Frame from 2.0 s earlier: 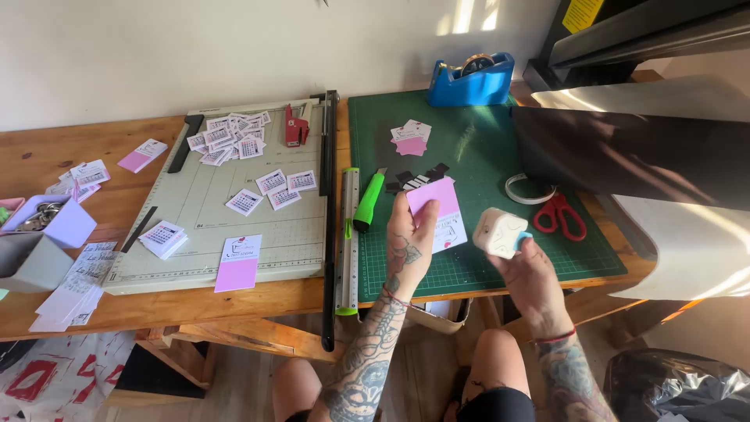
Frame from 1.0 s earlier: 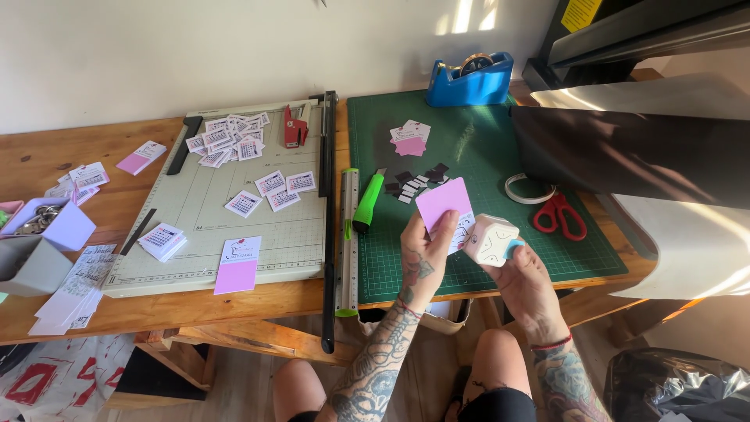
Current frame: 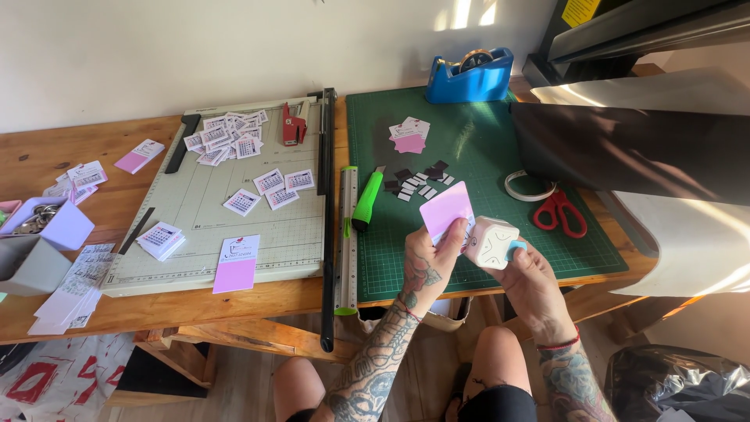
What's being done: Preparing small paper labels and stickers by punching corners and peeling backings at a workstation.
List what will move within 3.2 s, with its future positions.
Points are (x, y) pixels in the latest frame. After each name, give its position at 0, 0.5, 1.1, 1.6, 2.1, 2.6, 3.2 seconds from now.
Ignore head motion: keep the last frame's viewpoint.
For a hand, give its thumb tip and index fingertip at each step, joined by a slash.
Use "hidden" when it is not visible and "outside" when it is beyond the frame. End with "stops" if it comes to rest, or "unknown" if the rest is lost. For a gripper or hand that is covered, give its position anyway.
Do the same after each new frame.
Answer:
white corner punch with blue lever: (491, 243) (494, 242) (496, 243) (496, 244) (536, 230) (542, 242) (539, 247)
pink and white printed card: (451, 218) (453, 218) (450, 217) (452, 218) (426, 211) (423, 254) (391, 117)
left hand: (463, 222)/(461, 231) (467, 219)/(464, 229) (466, 221)/(462, 225) (467, 218)/(464, 226) (433, 208)/(444, 221) (419, 272)/(412, 247) (374, 103)/(384, 101)
right hand: (519, 246)/(493, 232) (522, 245)/(496, 235) (526, 242)/(495, 233) (524, 243)/(498, 234) (565, 232)/(548, 222) (566, 231)/(551, 220) (558, 228)/(543, 225)

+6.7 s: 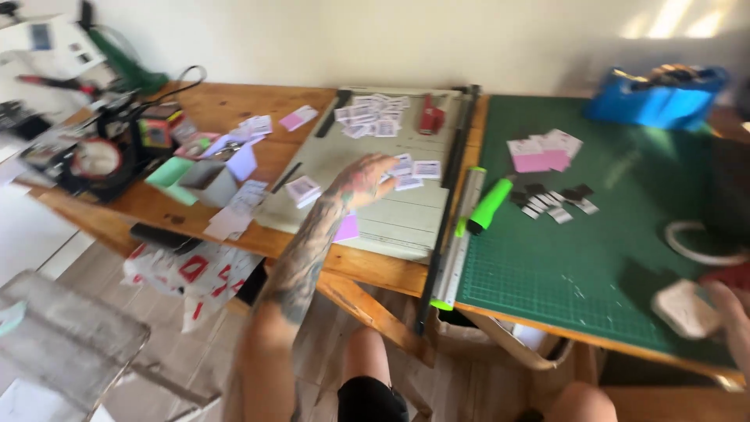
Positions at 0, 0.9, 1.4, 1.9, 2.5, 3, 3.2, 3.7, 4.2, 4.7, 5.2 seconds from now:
pink and white printed card: (529, 155) (528, 147) (534, 150) (545, 151) (513, 258) (517, 261) (517, 261) (517, 261) (506, 255) (494, 246) (492, 251)
mini calendar pad: (427, 170) (435, 160) (432, 161) (440, 177) (474, 274) (520, 339) (532, 296) (557, 289) (630, 306) (646, 237) (559, 281)
left hand: (396, 179)/(399, 161) (430, 170)/(443, 146) (429, 157)/(431, 130) (433, 174)/(441, 152) (459, 270)/(481, 271) (506, 318)/(514, 312) (511, 286)/(508, 273) (529, 270)/(534, 269) (557, 300)/(548, 286) (512, 280)/(529, 269) (568, 328)/(559, 295)
right hand: (712, 282)/(699, 284) (522, 149)/(549, 135) (517, 158)/(563, 138) (539, 150)/(560, 143) (523, 265)/(526, 228) (532, 333)/(520, 331) (544, 298)/(545, 300) (567, 283)/(563, 285) (639, 294)/(614, 296) (634, 238)/(610, 251) (562, 272)/(550, 257)

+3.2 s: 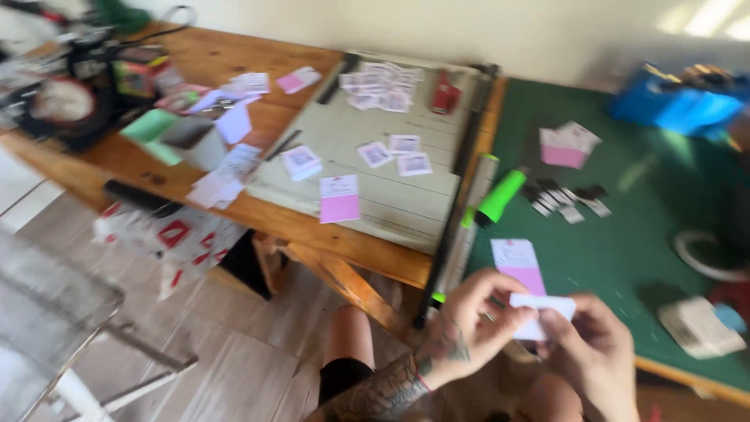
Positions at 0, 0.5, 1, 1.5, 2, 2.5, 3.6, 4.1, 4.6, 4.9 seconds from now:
pink and white printed card: (518, 268) (518, 268) (507, 260) (495, 250) (492, 256) stops
mini calendar pad: (541, 316) (567, 314) (632, 331) (655, 259) (560, 295) (554, 296) (562, 301) stops
left hand: (527, 312)/(524, 295) (547, 294)/(549, 291) (558, 314)/(548, 299) (515, 292)/(534, 282) (565, 345)/(560, 310) (567, 361)/(563, 314) (567, 363)/(571, 312) stops
right hand: (550, 317)/(549, 318) (580, 307)/(574, 308) (647, 321)/(620, 320) (645, 260)/(618, 270) (565, 285)/(554, 268) (559, 304)/(552, 276) (556, 284)/(550, 284) (558, 285)/(554, 285) (557, 285)/(554, 286) (561, 289)/(558, 292)

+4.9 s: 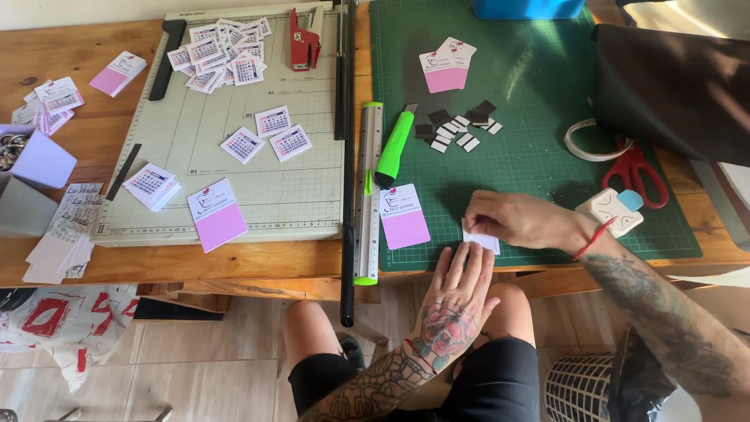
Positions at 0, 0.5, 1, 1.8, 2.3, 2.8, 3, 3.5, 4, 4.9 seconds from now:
mini calendar pad: (480, 239) (479, 240) (480, 240) (479, 242) (484, 257) (526, 273) (531, 274) (565, 300) (549, 275) (470, 268)
left hand: (499, 298)/(492, 250) (500, 300)/(491, 251) (500, 301)/(491, 251) (497, 300)/(489, 252) (490, 289)/(490, 266) (478, 298)/(513, 281) (534, 287)/(540, 277) (580, 307)/(578, 293) (570, 299)/(569, 285) (487, 275)/(484, 282)
right hand: (474, 229)/(473, 232) (463, 226)/(467, 222) (470, 224)/(467, 226) (468, 232)/(465, 228) (482, 257)/(481, 238) (545, 289)/(540, 277) (545, 294)/(540, 272) (561, 318)/(552, 292) (551, 313)/(549, 293) (473, 281)/(459, 266)

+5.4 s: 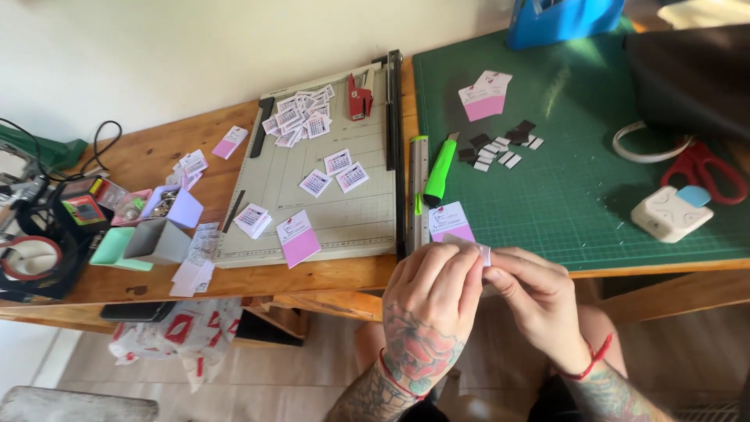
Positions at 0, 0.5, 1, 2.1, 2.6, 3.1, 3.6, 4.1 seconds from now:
pink and white printed card: (450, 229) (450, 229) (450, 229) (450, 229) (450, 229) (500, 231) (493, 233) (493, 233)
mini calendar pad: (473, 252) (482, 261) (487, 263) outside outside (721, 286) (526, 249) (528, 236)
left hand: (481, 254)/(478, 254) (478, 259)/(483, 261) (475, 257)/(483, 262) (556, 288)/(562, 279) outside (556, 292)/(518, 240) (535, 278)/(535, 263) (507, 256)/(503, 249)
right hand: (491, 275)/(478, 260) (497, 275)/(486, 264) (499, 276)/(486, 262) outside unknown

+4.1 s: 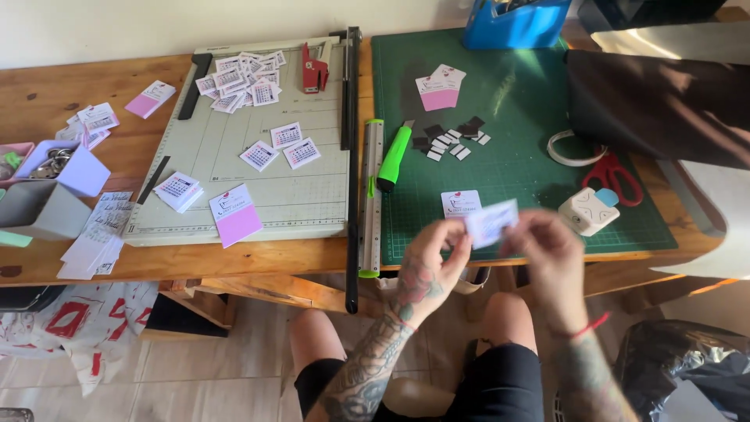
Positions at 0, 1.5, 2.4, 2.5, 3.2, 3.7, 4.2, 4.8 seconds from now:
pink and white printed card: (463, 213) (463, 213) (460, 213) (459, 234) (464, 256) (468, 243) (470, 220) (497, 234)
mini calendar pad: (491, 223) (462, 231) (500, 209) (515, 226) (524, 298) (512, 320) (490, 320) (481, 358)
left hand: (471, 241)/(467, 234) (439, 241)/(445, 229) (472, 271)/(456, 233) (455, 271)/(454, 246) (444, 280)/(422, 256) (465, 273)/(466, 236) (439, 218)/(467, 191) (458, 225)/(494, 187)
right hand: (511, 227)/(515, 220) (483, 232)/(481, 229) (517, 219)/(513, 216) (528, 232)/(525, 241) (531, 294)/(522, 297) (528, 316)/(520, 297) (509, 326)/(503, 314) (499, 351)/(498, 356)

